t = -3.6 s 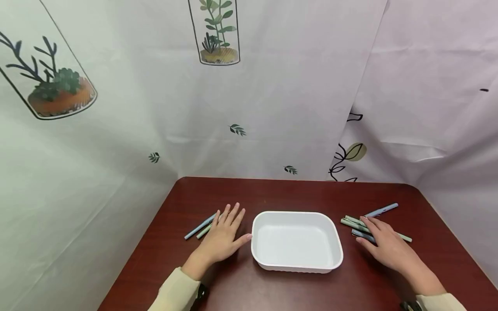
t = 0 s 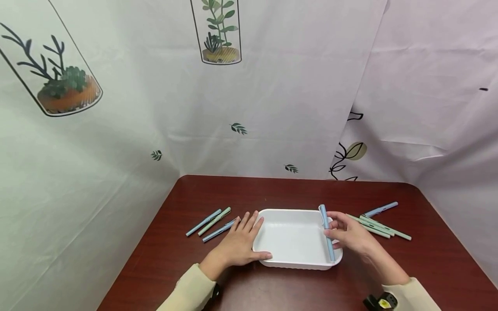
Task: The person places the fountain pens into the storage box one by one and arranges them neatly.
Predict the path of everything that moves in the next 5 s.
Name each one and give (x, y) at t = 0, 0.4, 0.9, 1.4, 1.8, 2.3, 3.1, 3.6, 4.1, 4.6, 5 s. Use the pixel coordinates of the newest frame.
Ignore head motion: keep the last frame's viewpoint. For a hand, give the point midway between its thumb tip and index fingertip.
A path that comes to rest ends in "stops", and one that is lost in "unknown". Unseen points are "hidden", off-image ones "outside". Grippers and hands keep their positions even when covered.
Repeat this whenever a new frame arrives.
blue fountain pen: (328, 232) (316, 232) (299, 234) (287, 236) (277, 237) (270, 236) stops
right hand: (323, 226) (311, 225) (295, 228) (282, 234) (274, 236) (267, 237) (264, 239) (269, 237) (278, 233) (295, 226) (314, 220)

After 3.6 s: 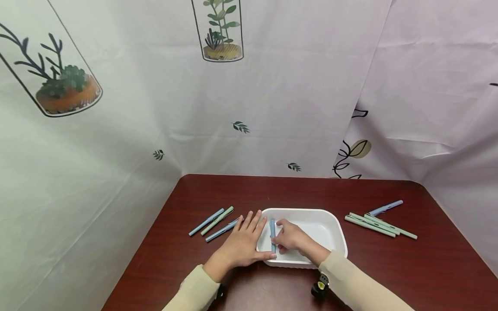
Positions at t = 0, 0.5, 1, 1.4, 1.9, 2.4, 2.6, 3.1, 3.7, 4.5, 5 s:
right hand: (272, 236) (282, 233) (298, 226) (318, 219) (339, 218) (355, 221) (359, 224) (364, 230) (365, 230) (366, 229) (363, 217)

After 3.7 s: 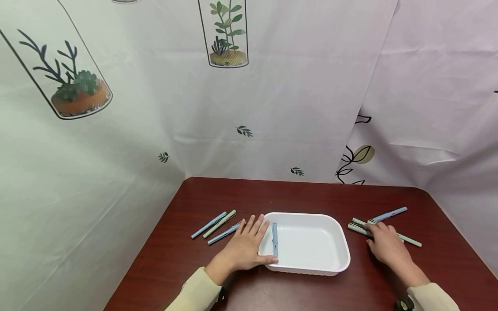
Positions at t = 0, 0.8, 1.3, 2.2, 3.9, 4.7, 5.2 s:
mint green fountain pen: (369, 233) (368, 230) (367, 229) (342, 224) (311, 235) (301, 237) (294, 239)
right hand: (368, 236) (369, 234) (366, 222) (340, 216) (308, 227) (298, 231) (290, 235)

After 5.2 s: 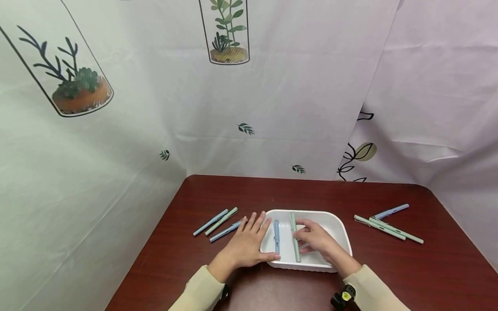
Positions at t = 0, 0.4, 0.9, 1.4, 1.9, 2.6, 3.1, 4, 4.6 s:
mint green fountain pen: (296, 237) (289, 237) (284, 239) stops
right hand: (291, 232) (285, 233) (280, 238) (281, 240) (282, 238) (302, 228) (327, 224) (359, 224) (368, 225)

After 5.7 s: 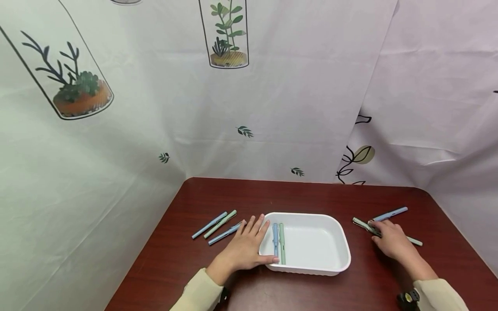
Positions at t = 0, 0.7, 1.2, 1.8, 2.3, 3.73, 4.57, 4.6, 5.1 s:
mint green fountain pen: (375, 232) (371, 236) (367, 236) (358, 233) (349, 233) (325, 232) (312, 233) (312, 233) (306, 236)
right hand: (372, 233) (369, 237) (363, 231) (354, 227) (344, 226) (320, 226) (308, 227) (308, 228) (301, 230)

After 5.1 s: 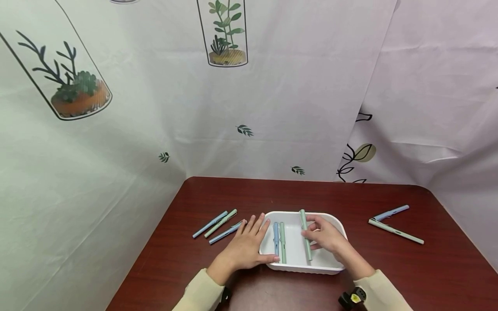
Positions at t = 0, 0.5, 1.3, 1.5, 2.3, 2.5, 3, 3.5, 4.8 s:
mint green fountain pen: (306, 235) (302, 237) (298, 240) (296, 240) (292, 242) stops
right hand: (301, 229) (298, 232) (293, 236) (292, 238) (288, 242) (287, 243) (287, 243) (293, 238) (341, 224)

